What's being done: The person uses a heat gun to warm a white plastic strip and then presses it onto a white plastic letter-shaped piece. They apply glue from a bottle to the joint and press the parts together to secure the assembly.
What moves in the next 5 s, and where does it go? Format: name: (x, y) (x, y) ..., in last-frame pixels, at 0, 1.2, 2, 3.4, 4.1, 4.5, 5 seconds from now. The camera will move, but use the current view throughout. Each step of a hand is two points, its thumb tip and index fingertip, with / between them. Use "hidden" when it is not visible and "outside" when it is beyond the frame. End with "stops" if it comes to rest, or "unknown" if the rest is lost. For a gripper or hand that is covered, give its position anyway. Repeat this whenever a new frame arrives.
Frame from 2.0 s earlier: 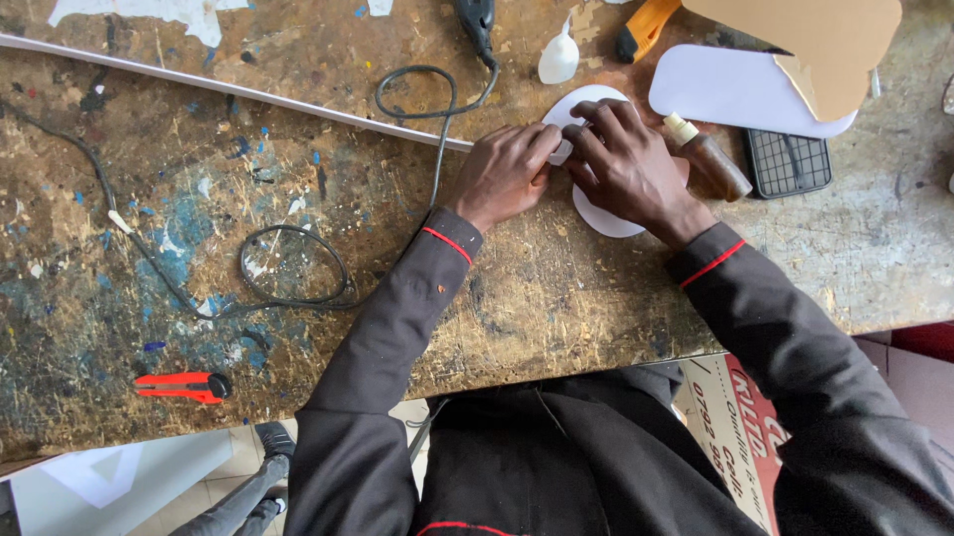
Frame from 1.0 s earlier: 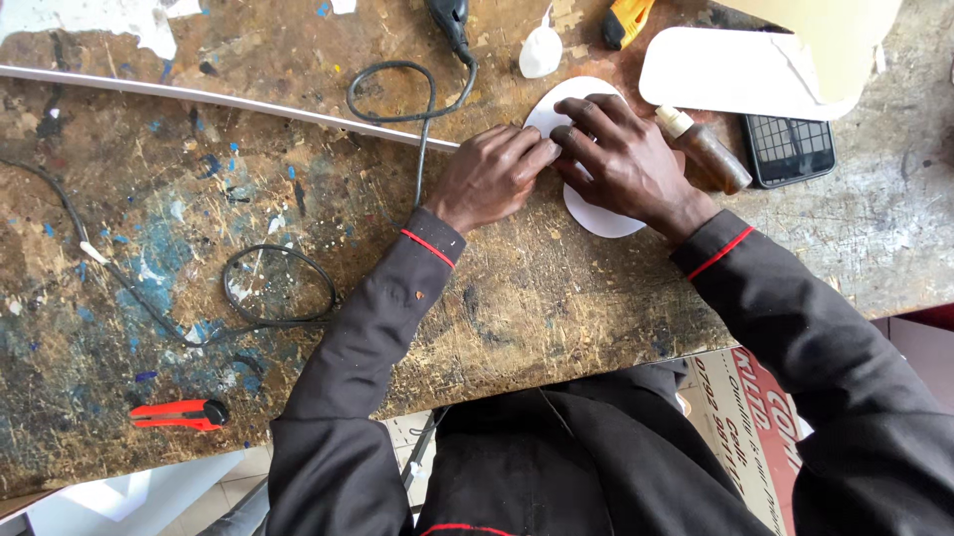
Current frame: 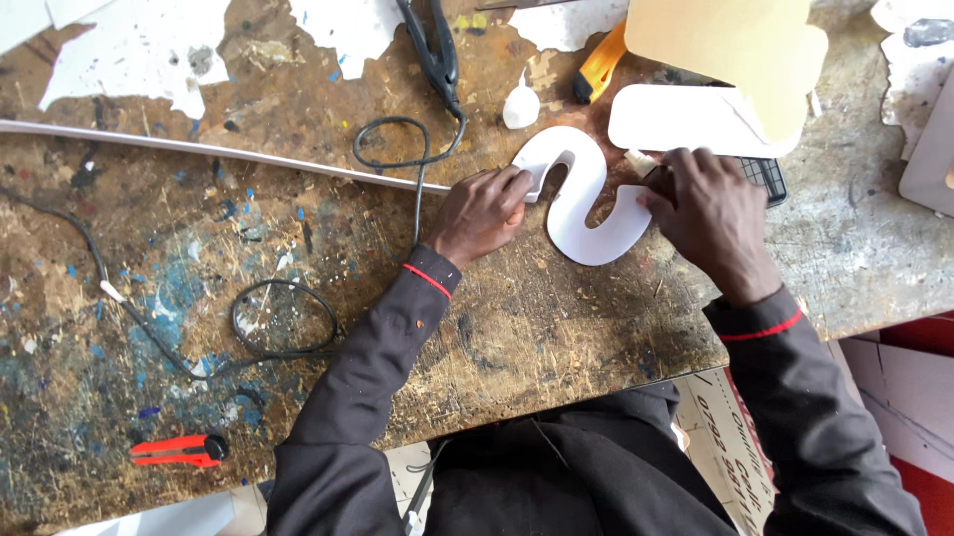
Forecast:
long white plastic strip: (268, 159) (296, 129) (310, 133) (303, 128) (300, 129) (265, 157) (248, 168)
brown spray bottle: (656, 173) (573, 144) (570, 166) (580, 184) (611, 98) (577, 114) (577, 114)
left hand: (512, 202)/(528, 188) (517, 188)/(533, 145) (526, 183)/(529, 138) (524, 181)/(526, 132) (513, 181)/(528, 138) (521, 202)/(525, 191) (500, 207)/(516, 192)
right hand: (648, 199)/(670, 168) (549, 139)/(581, 174) (537, 158)/(578, 172) (543, 173)/(586, 181) (586, 86)/(596, 79) (548, 187)/(532, 173) (534, 197)/(531, 189)

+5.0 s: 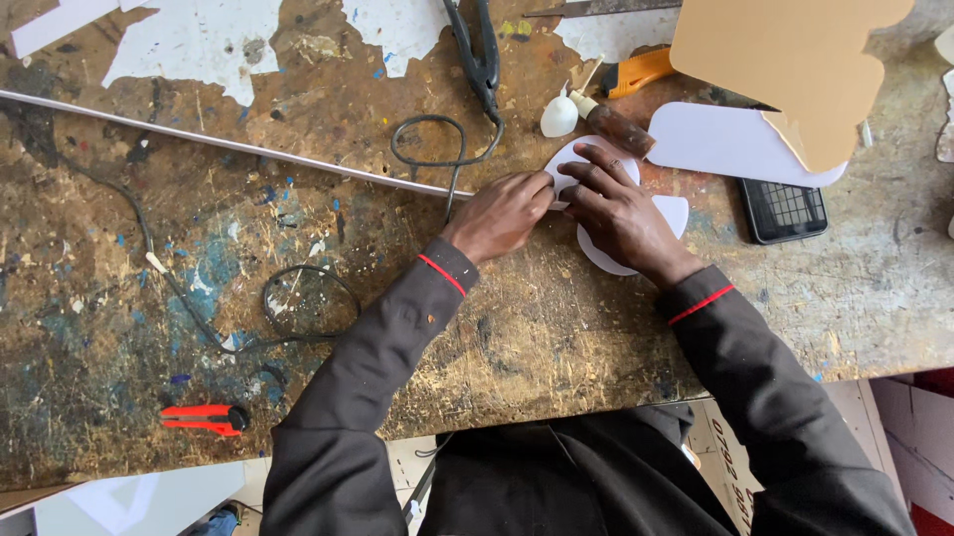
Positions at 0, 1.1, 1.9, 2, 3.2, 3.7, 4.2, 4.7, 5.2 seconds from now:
long white plastic strip: (291, 158) (299, 160) (288, 156) (286, 153) (284, 136) (290, 137) (306, 126) (327, 116) (345, 112)
left hand: (528, 213)/(545, 200) (534, 214)/(545, 204) (536, 209)/(534, 191) (533, 208)/(537, 195) (543, 206)/(538, 208) (543, 205)/(538, 206) (542, 199)/(536, 207) stops
right hand: (562, 207)/(561, 198) (559, 205)/(560, 197) (561, 206)/(563, 198) (562, 206)/(562, 199) (579, 202)/(577, 148) (574, 204)/(564, 161) (582, 205)/(567, 159) (568, 199)/(566, 147) (549, 127)/(537, 88)

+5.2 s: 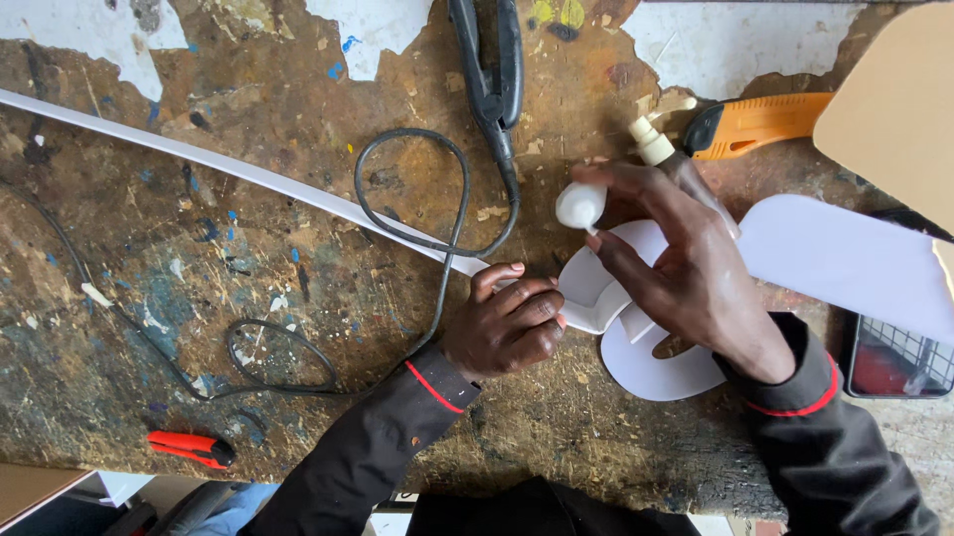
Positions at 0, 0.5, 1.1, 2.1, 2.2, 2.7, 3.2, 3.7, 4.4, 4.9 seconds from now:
long white plastic strip: (276, 183) (305, 183) (316, 178) (316, 176) (316, 176) (308, 174) (268, 181) (175, 209) (164, 221) (238, 217)
brown spray bottle: (686, 176) (686, 176) (686, 176) (686, 176) (686, 176) (686, 176) (686, 176) (690, 177) (698, 178) (674, 222)
small white glue bottle: (581, 204) (667, 206) (654, 245) (636, 243) (637, 244) (649, 240) (652, 207) (575, 110) (564, 121) (564, 121)
orange-handled scraper: (757, 124) (775, 109) stops
left hand: (561, 313)/(549, 332) (564, 313)/(551, 327) (561, 325)/(553, 328) (561, 327)/(555, 330) (558, 322)/(552, 329) (562, 326)/(558, 326) (551, 320)/(554, 320) (557, 321)/(543, 333) (556, 313)/(548, 328) (561, 300)/(555, 310)
right hand: (591, 241)/(579, 175) (642, 232)/(684, 175) (609, 268)/(626, 230) (594, 269)/(605, 235) (593, 269)/(607, 235) (600, 257)/(614, 236) (618, 237)/(660, 186) (560, 147)/(557, 94) (637, 253)/(659, 197) (636, 257)/(680, 258)

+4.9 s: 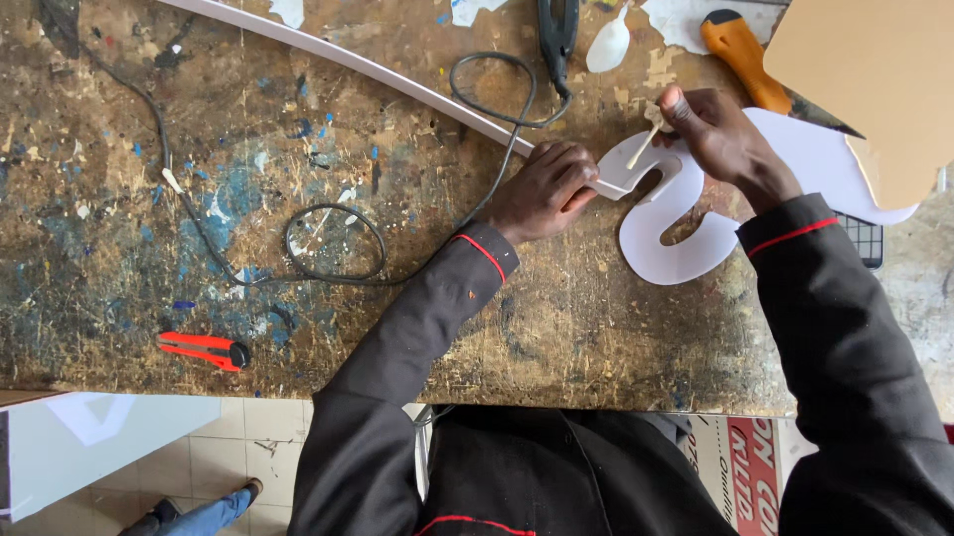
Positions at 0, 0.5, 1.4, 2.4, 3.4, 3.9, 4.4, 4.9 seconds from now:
long white plastic strip: (373, 70) (366, 64) (334, 49) (352, 90) (349, 83) (360, 99) stops
brown spray bottle: (678, 122) (675, 142) (679, 104) stops
left hand: (592, 188)/(593, 178) (589, 186)/(591, 179) (590, 188)/(595, 179) (592, 207)/(617, 199) (599, 213)/(605, 221) (603, 224)/(601, 240) stops
right hand: (664, 95)/(685, 136) (633, 126)/(656, 160) (681, 139)/(692, 129) (629, 234)/(636, 186) (639, 236)/(643, 199) (733, 213)/(744, 204) (727, 215)/(761, 186) (706, 264)/(744, 229)

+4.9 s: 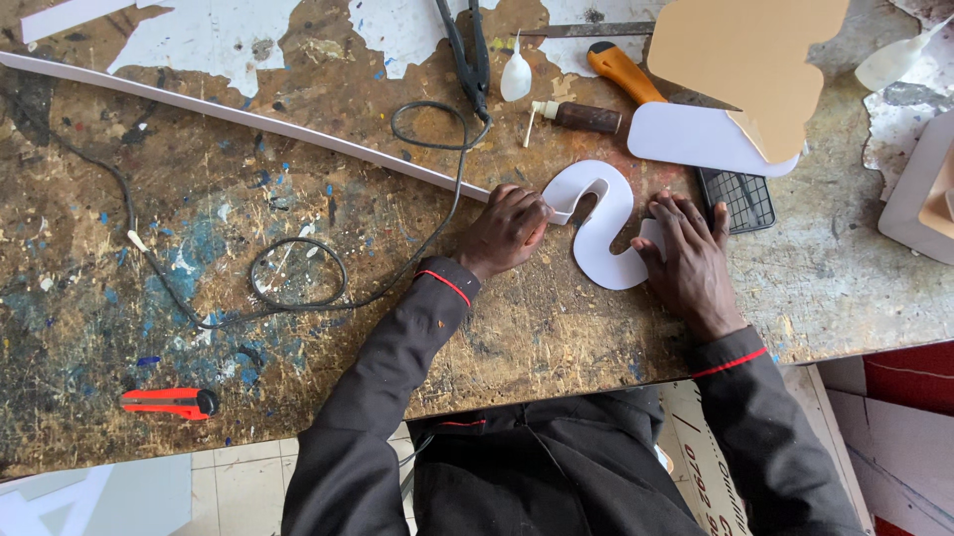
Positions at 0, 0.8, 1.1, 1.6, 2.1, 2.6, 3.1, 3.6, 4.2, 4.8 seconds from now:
black smartphone: (739, 199) (698, 209) (692, 201) (704, 211) stops
left hand: (537, 220)/(534, 232) (540, 215)/(544, 217) (540, 216)/(545, 216) (538, 217)/(535, 229) (537, 222)/(544, 218) (539, 222)/(542, 221) (538, 215)/(541, 220) (538, 219)/(539, 227) (538, 222)/(538, 225) (523, 218)/(545, 204)
right hand: (629, 241)/(653, 205) (697, 253)/(723, 205) (684, 234)/(700, 187) (622, 217)/(650, 173) (559, 226)/(556, 212) (561, 228)/(551, 198) (662, 206)/(654, 188) (706, 209)/(703, 208) (558, 216)/(557, 211) (556, 226)/(552, 214)

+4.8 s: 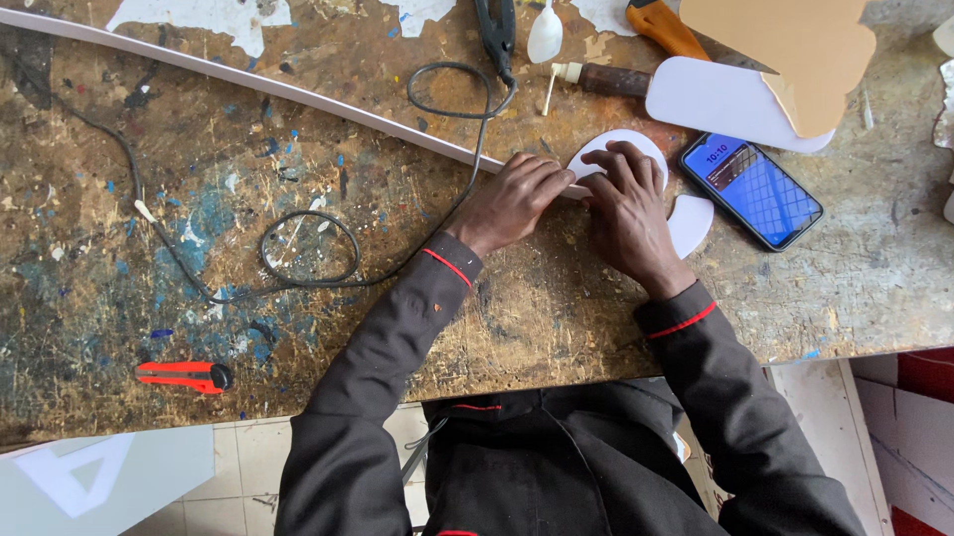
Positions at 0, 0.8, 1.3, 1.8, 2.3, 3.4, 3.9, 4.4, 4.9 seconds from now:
long white plastic strip: (313, 98) (290, 151) (311, 135) (319, 126) (319, 115) (324, 111) (326, 125) (338, 112) (341, 117)
white plastic letter S: (634, 198) (595, 185) stops
left hand: (548, 193)/(574, 179) (516, 214)/(538, 192) (510, 213)/(533, 201) (524, 200)/(527, 202) (535, 200)/(531, 205) (514, 200)/(531, 202) (524, 207)/(535, 200) (527, 203)/(534, 202) (531, 206)/(541, 203)
right hand: (585, 203)/(582, 190) (549, 207)/(545, 200) (548, 204)/(548, 200) (547, 204)/(546, 200) (544, 203)/(547, 203) (554, 203)/(548, 200) stops

